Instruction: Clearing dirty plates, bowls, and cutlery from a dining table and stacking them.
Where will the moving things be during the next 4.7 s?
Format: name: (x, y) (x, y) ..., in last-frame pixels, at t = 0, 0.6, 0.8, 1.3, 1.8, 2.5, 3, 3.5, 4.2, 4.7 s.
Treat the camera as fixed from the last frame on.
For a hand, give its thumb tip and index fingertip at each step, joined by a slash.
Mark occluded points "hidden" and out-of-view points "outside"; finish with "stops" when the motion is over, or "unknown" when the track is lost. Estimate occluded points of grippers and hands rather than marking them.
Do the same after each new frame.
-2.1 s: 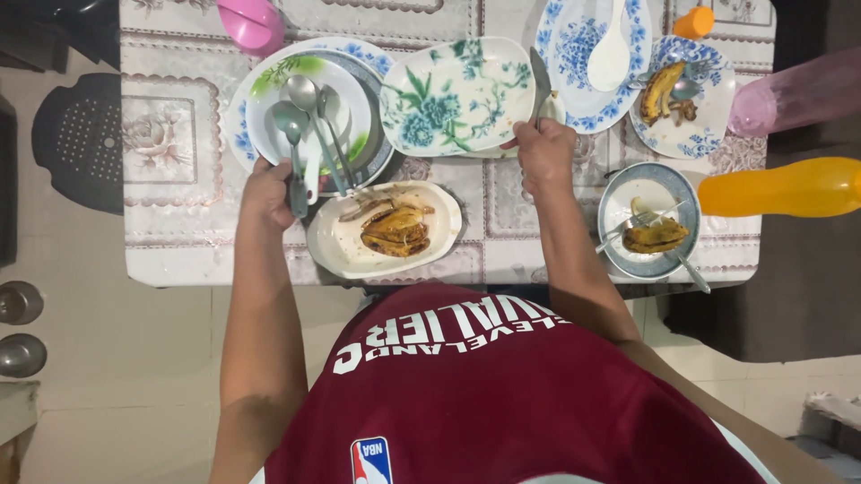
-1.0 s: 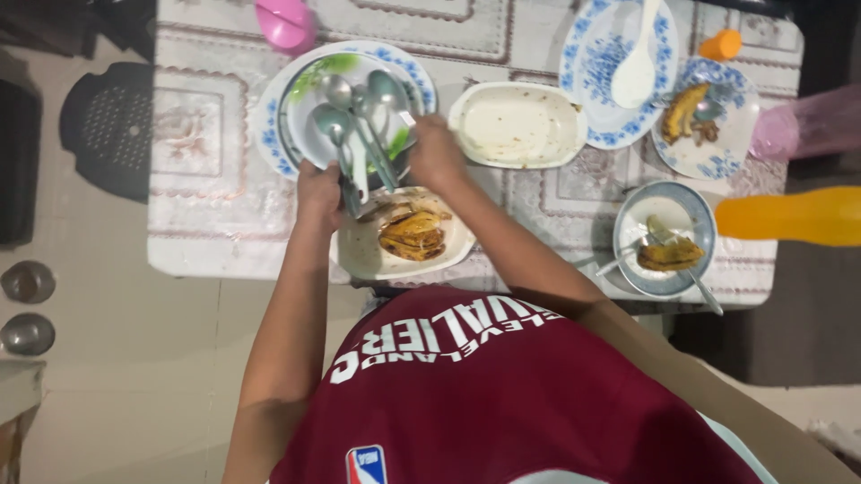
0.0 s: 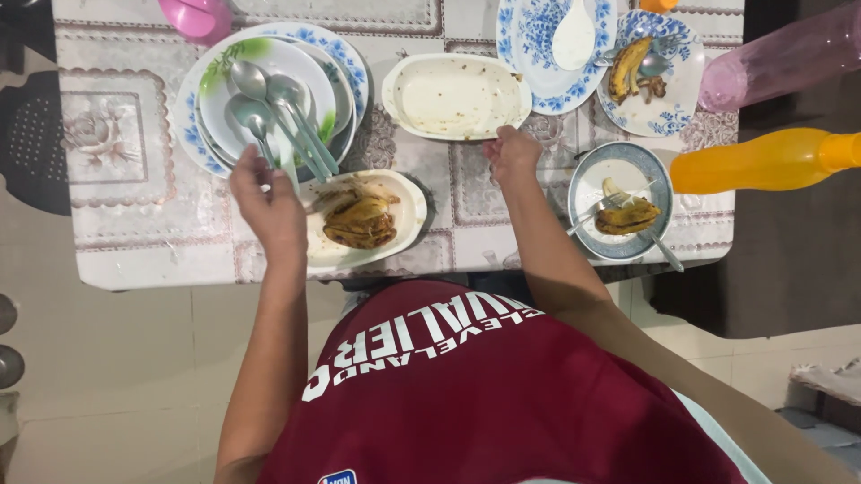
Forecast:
empty cream oval dish: (457, 97) (344, 214) (272, 224) (250, 319) (243, 335) (314, 267) (308, 254) (282, 301) (273, 304) (283, 265)
metal spoon: (299, 118) (299, 118) (299, 118) (299, 118) (304, 107) (408, 212) (432, 206) (415, 190) (426, 201) (353, 217)
left hand: (279, 176)/(247, 146) (281, 208)/(289, 174) (234, 256)/(214, 230) (208, 340)/(200, 323) (250, 296)/(234, 275) (310, 211)/(286, 184) (287, 207)/(261, 180) (283, 228)/(256, 201) (273, 232)/(246, 205) (191, 265)/(211, 242)
right hand: (499, 126)/(500, 128) (438, 155)/(437, 154) (393, 165)/(388, 173) (354, 166)/(358, 161) (341, 122)/(346, 125) (464, 222)/(460, 218) (477, 220)/(475, 215) (466, 203)/(461, 205) (471, 204)/(468, 206) (424, 200)/(415, 194)

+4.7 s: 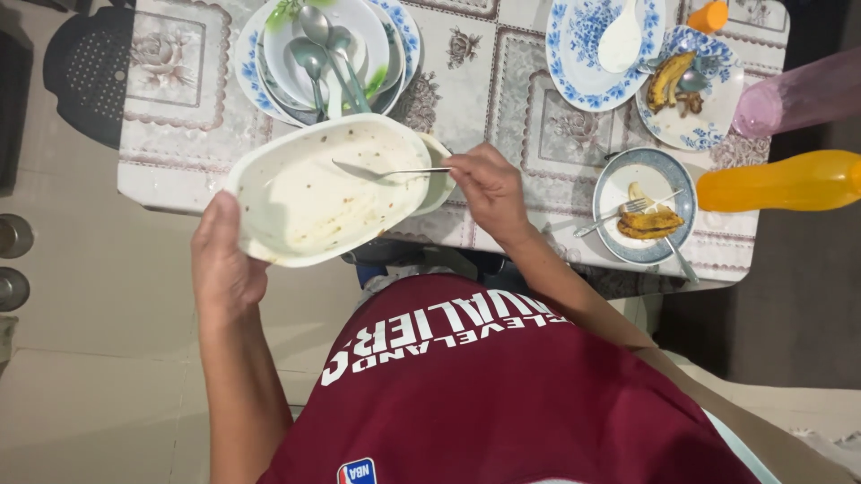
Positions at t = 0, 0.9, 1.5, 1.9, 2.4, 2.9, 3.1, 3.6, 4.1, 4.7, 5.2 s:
white bowl with green leaf pattern: (327, 46) (304, 52) (331, 39) (331, 48) (302, 62) (306, 55) (307, 52) (348, 62) stops
empty cream oval dish: (327, 190) (199, 190) (215, 145) (309, 89) (315, 80) (332, 65) stops
metal spoon: (387, 172) (388, 152) (420, 146) (425, 153) (385, 120) (342, 85) (323, 70) stops
bunch of spoons: (324, 62) (324, 62) (337, 69) (340, 76) (304, 87) (288, 96) (289, 79) (302, 74) (315, 73) (358, 102) (358, 102)
left hand: (227, 197)/(245, 183) (101, 260)/(134, 231) (107, 178)/(135, 158) (232, 70)/(256, 71) (206, 72)/(202, 69) (296, 100)/(253, 81) (315, 132)/(254, 82) (313, 125)/(293, 100) (316, 121)/(299, 90) (309, 165)/(297, 141) (363, 193)/(349, 177)
right hand: (454, 172)/(446, 165) (372, 72)/(376, 82) (386, 70)/(394, 77) (383, 77)/(384, 84) (348, 85)/(369, 102) (285, 47)/(267, 32) (328, 52)/(312, 28) (330, 152)/(311, 112) (347, 166)/(337, 124) (426, 176)/(426, 154) (542, 188)/(546, 180)

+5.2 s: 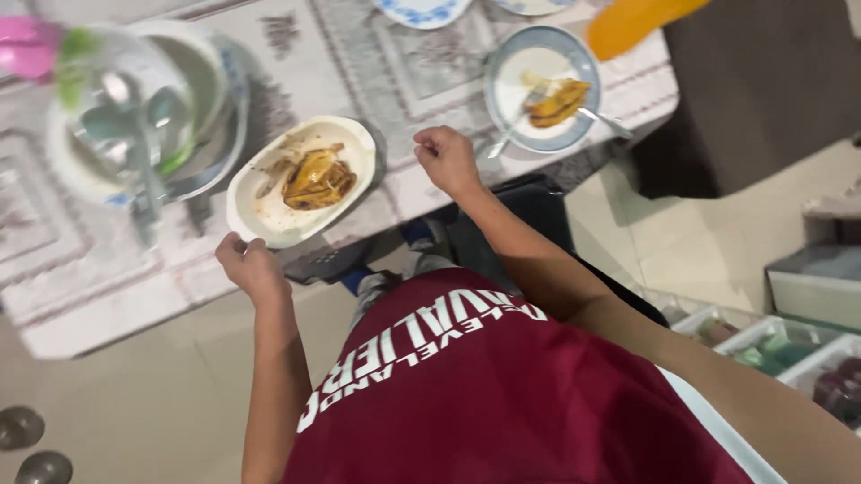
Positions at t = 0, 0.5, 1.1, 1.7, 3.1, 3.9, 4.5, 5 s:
round plate with blue-grey rim: (542, 90) (542, 90) (515, 102) (441, 124) (287, 201) (281, 210) (270, 218) (265, 217)
metal fork and spoon pair: (519, 118) (519, 118) (502, 121) (435, 162) (324, 203) (355, 238) (350, 202) (351, 205)
banana peel with pale strips: (556, 102) (556, 102) (529, 115) (462, 132) (321, 184) (377, 154) stops
left hand: (257, 241)/(236, 233) (436, 167)/(425, 133) (480, 144)/(470, 127) (419, 195)/(395, 166) (333, 259)/(278, 250) (328, 269)/(265, 259) (322, 274)/(258, 269) (322, 277)/(256, 268)
right hand: (418, 148)/(418, 138) (587, 130)/(595, 115) (573, 113)/(578, 103) (521, 100)/(518, 90) (362, 218)/(367, 215) (393, 236)/(391, 242) (395, 215)/(393, 217) (395, 207)/(390, 212)

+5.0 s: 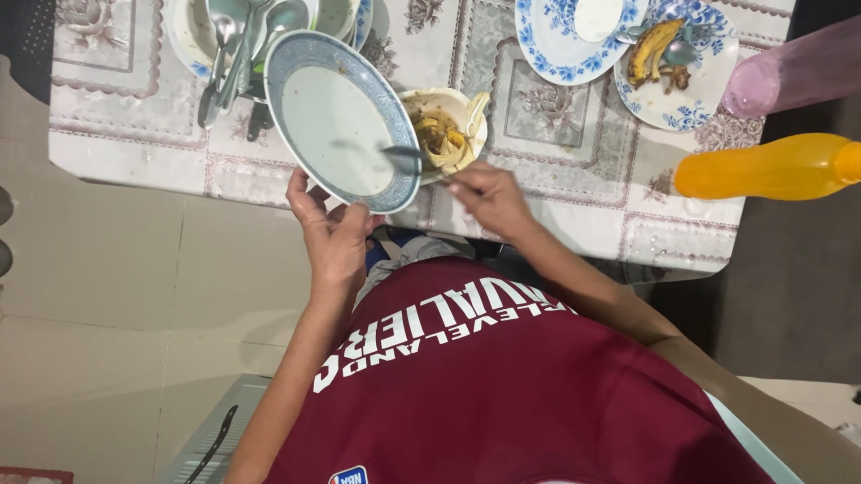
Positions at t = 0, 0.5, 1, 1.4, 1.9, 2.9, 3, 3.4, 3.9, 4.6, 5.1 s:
round plate with blue-grey rim: (343, 122) (370, 142) (367, 161) (355, 165) (372, 147) (298, 203) (292, 207) (268, 207) (253, 204) (255, 189) (258, 180)
metal fork and spoon pair: (414, 161) (407, 130) (405, 136) (431, 142) (383, 142) (317, 207) (312, 211) (268, 205) (267, 46) outside (280, 28)
left hand: (360, 206)/(305, 165) (375, 219)/(328, 171) (365, 227)/(321, 183) (355, 228)/(310, 186) (350, 228)/(330, 190) (294, 277)/(276, 248) (290, 279)/(271, 253) (277, 279)/(253, 254) (265, 275)/(240, 250) (270, 256)/(245, 232) (268, 246)/(243, 226)
right hand: (450, 186)/(442, 188) (436, 171)/(431, 166) (434, 173)/(430, 170) (453, 173)/(452, 168) (428, 177)/(418, 148) (370, 169)/(375, 158) (347, 179)/(349, 167) (293, 234)/(308, 212) (274, 120)/(280, 128) (276, 26)/(279, 13) (286, 28)/(285, 18)

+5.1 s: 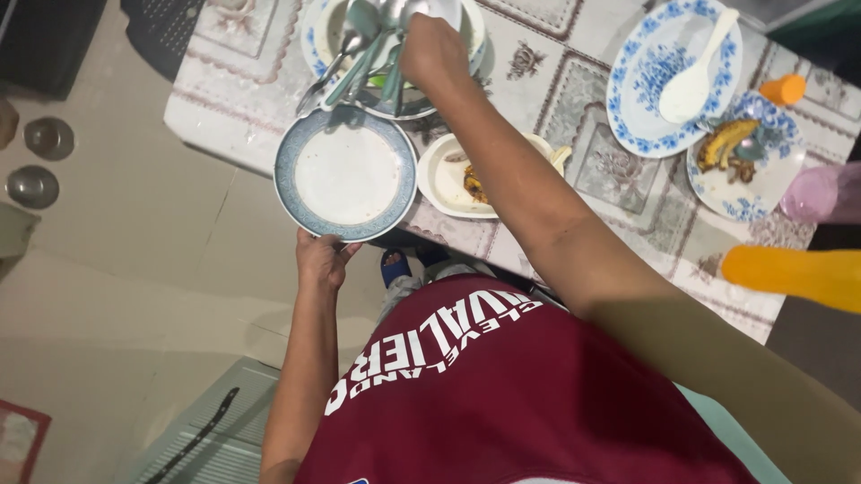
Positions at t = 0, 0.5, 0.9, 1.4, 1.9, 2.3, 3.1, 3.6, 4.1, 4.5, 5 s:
round plate with blue-grey rim: (346, 173) (350, 173) (348, 181) (326, 186) (284, 173) (286, 104) (366, 65) (397, 71) stops
squarish blue floral plate: (745, 156) (745, 156) (745, 156) (745, 156) (745, 156) (745, 156) (745, 156) (745, 156) (745, 156) (717, 168) (710, 167)
bunch of spoons: (350, 56) (350, 56) (350, 56) (350, 56) (359, 78) (347, 64) (357, 60) (367, 55) stops
metal fork and spoon pair: (398, 47) (394, 56) (394, 56) (394, 56) (403, 67) (399, 56) (394, 63) (373, 48) stops
metal fork and spoon pair: (745, 142) (745, 142) (745, 142) (745, 142) (745, 142) (745, 142) (745, 142) (745, 142) (745, 142) (717, 155) (712, 153)
curved yellow banana peel: (725, 141) (725, 141) (725, 141) (725, 141) (725, 141) (725, 141) (725, 141) (725, 141) (725, 141) (691, 155) (683, 152)
brown bone scraps: (741, 171) (741, 171) (741, 171) (741, 171) (741, 171) (741, 171) (741, 171) (741, 171) (741, 171) (712, 181) (705, 180)
left hand: (339, 236)/(319, 212) (339, 236)/(312, 220) (335, 247)/(313, 235) (317, 248)/(293, 230) (267, 236)/(244, 218) (258, 169)/(245, 147) (280, 60)/(311, 73) (309, 67)/(284, 74) (307, 76)/(282, 73) (361, 84)/(307, 60) (549, 162)/(523, 107)
right hand: (417, 49)/(417, 41) (501, 135)/(500, 134) (553, 148)/(552, 144) (427, 99)/(423, 101) (449, 108)/(444, 112) (444, 97)/(441, 102) (439, 113)/(439, 116) (423, 120)/(431, 133) (602, 160)/(598, 164) (657, 196)/(651, 191) (644, 197)/(642, 193)

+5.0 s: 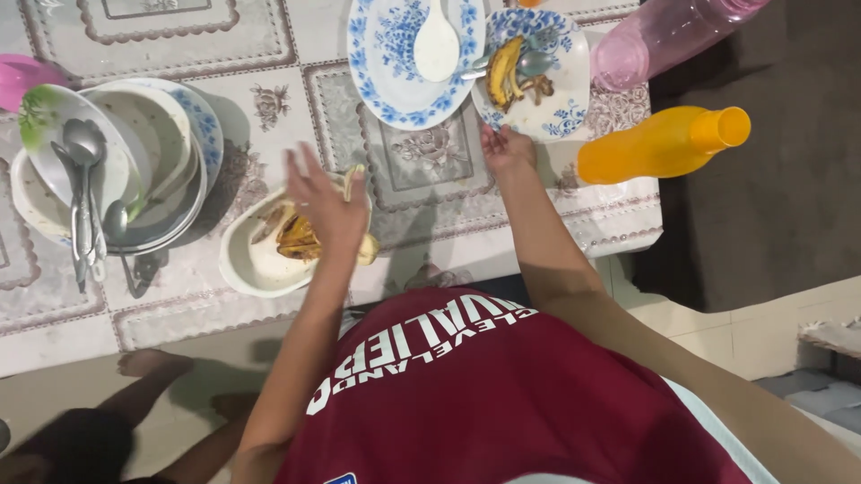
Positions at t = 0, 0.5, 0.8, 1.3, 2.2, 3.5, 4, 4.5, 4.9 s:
squarish blue floral plate: (531, 75) (525, 104) (509, 128) (429, 180) (224, 283) (248, 276) (219, 295) (218, 331) (191, 363)
metal fork and spoon pair: (525, 60) (513, 88) (496, 110) (411, 170) (210, 298) (221, 287) (283, 324) (336, 251) (329, 286)
curved yellow banana peel: (503, 73) (495, 106) (477, 126) (419, 207) (228, 303) hidden (230, 274) stops
brown bone scraps: (537, 89) (532, 115) (516, 140) (445, 181) (241, 249) (279, 231) (270, 252) (302, 219) (303, 234)
left hand: (361, 173)/(297, 142) (395, 191)/(373, 167) (388, 190)/(377, 172) (343, 182)/(353, 173) (263, 335)/(235, 303) (287, 324)/(260, 290) (240, 324)/(240, 301) (236, 351)/(238, 322) (207, 369)/(213, 339)
right hand: (506, 128)/(502, 125) (508, 152)/(504, 153) (498, 185)/(493, 185) (473, 233)/(472, 235) (285, 289)/(290, 285) (296, 278)/(292, 271) (360, 298)/(349, 294) (390, 246)/(379, 247) (370, 271)/(357, 269)

